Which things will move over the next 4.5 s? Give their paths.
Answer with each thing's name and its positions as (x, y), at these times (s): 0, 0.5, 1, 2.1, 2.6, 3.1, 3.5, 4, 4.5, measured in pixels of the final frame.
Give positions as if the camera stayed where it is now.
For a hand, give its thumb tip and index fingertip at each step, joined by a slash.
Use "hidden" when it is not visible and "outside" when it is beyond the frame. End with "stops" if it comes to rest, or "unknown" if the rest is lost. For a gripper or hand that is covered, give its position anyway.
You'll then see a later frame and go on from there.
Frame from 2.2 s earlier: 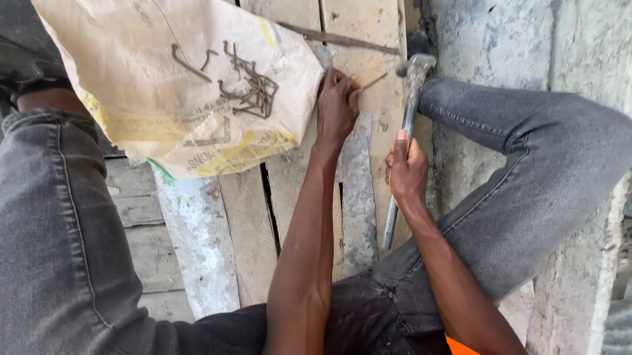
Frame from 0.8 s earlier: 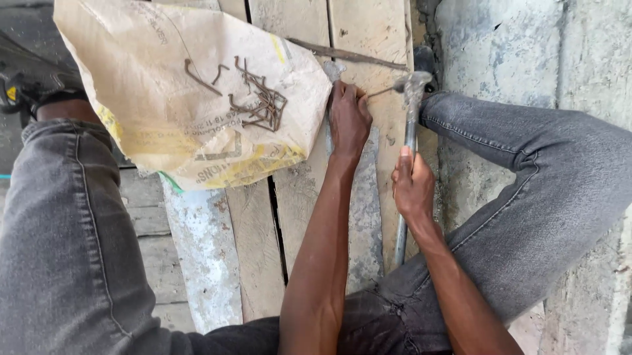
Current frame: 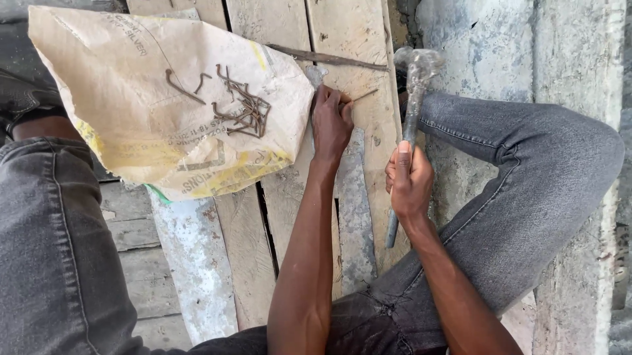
metal claw hammer: (410, 128) (414, 128) (406, 127) (377, 149) (402, 137) (383, 153) (391, 137) (401, 139) (393, 140)
rusty nail: (362, 96) (362, 93) (363, 96) (348, 109) (363, 98) (353, 110) (363, 96) stops
right hand: (406, 144)/(392, 166) (407, 144)/(396, 161) (403, 143)/(389, 164) (373, 153)/(372, 176) (401, 148)/(389, 170) (381, 156)/(376, 179) (386, 150)/(378, 167) (399, 147)/(389, 169) (391, 146)/(382, 167)

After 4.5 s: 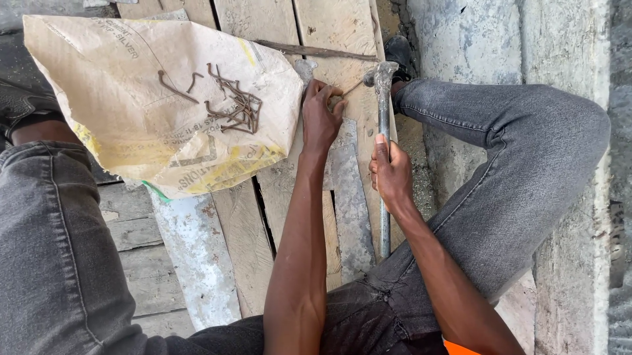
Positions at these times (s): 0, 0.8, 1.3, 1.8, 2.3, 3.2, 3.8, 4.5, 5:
metal claw hammer: (383, 130) (370, 131) (398, 121) (418, 115) (393, 121) (407, 132) (374, 146) (368, 142) (366, 145)
rusty nail: (352, 89) (341, 88) (351, 85) (351, 88) (352, 86) (352, 92) outside hidden hidden
left hand: (344, 102)/(341, 95) (336, 91)/(337, 91) (334, 86)/(335, 88) (339, 96)/(338, 94) (337, 98)/(338, 95) (344, 100)/(340, 97) outside/(225, 6) outside/(47, 3) (230, 191)/(197, 181)
right hand: (381, 136)/(374, 158) (364, 140)/(364, 163) (397, 134)/(383, 155) (409, 137)/(388, 153) (391, 132)/(380, 153) (402, 134)/(392, 152) (369, 145)/(363, 166) (365, 146)/(361, 165) (359, 149)/(360, 168)

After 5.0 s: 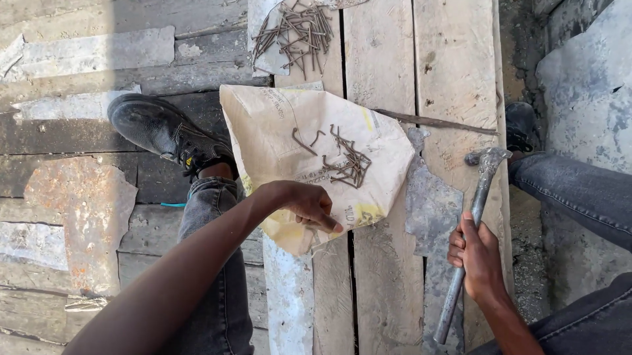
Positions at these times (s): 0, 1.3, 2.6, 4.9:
metal claw hammer: (476, 215) (468, 215) (467, 215) (500, 215)
bent rusty nail: hidden hidden (337, 171) (388, 154)
left hand: (338, 235)/(313, 222) (312, 157)/(318, 138) (331, 180)/(325, 171) (372, 158)/(355, 172)
right hand: (467, 217)/(465, 236) (458, 215)/(455, 235) (456, 216)/(455, 234) (488, 203)/(478, 212)

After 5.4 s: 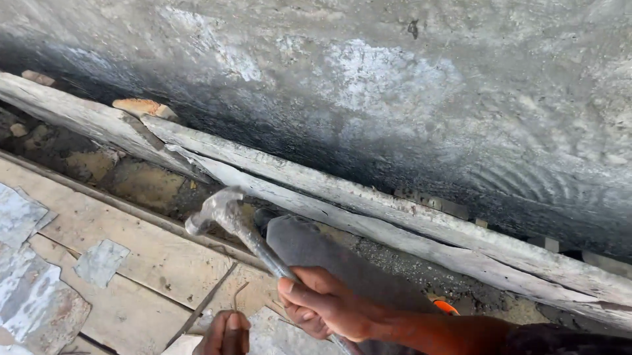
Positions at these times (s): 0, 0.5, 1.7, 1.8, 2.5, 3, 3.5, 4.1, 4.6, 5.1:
metal claw hammer: (272, 261) (458, 204) (467, 234) (468, 232) (503, 202) (505, 198) (509, 192) (519, 193) (477, 220) (475, 218)
bent rusty nail: (237, 295) (385, 209) (397, 203) (399, 201) (401, 197) stops
left hand: (232, 315)/(249, 331) (375, 217)/(386, 225) (397, 209)/(402, 227) stops
right hand: (281, 284)/(295, 304) (466, 211)/(455, 236) (471, 244)/(479, 263) (473, 244)/(480, 265) (507, 228)/(494, 248) (511, 221)/(500, 245) (513, 214)/(499, 237) (521, 226)/(503, 244) (482, 227)/(485, 253) (485, 225)/(486, 252)

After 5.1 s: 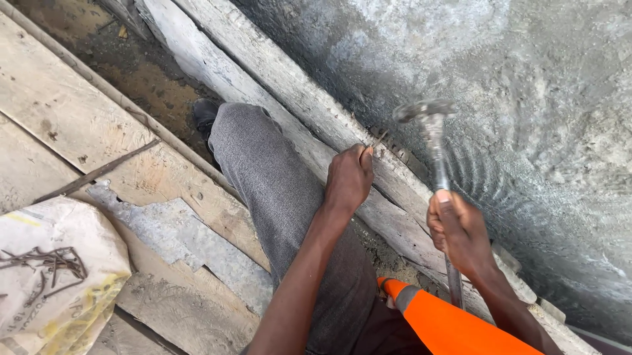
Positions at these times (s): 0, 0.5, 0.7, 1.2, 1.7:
metal claw hammer: (441, 185) (450, 188) (516, 167) (480, 172) (437, 190)
right hand: (448, 195)/(434, 220) (453, 194)/(435, 218) (511, 188)/(476, 205) (481, 184)/(458, 210) (435, 196)/(435, 219)

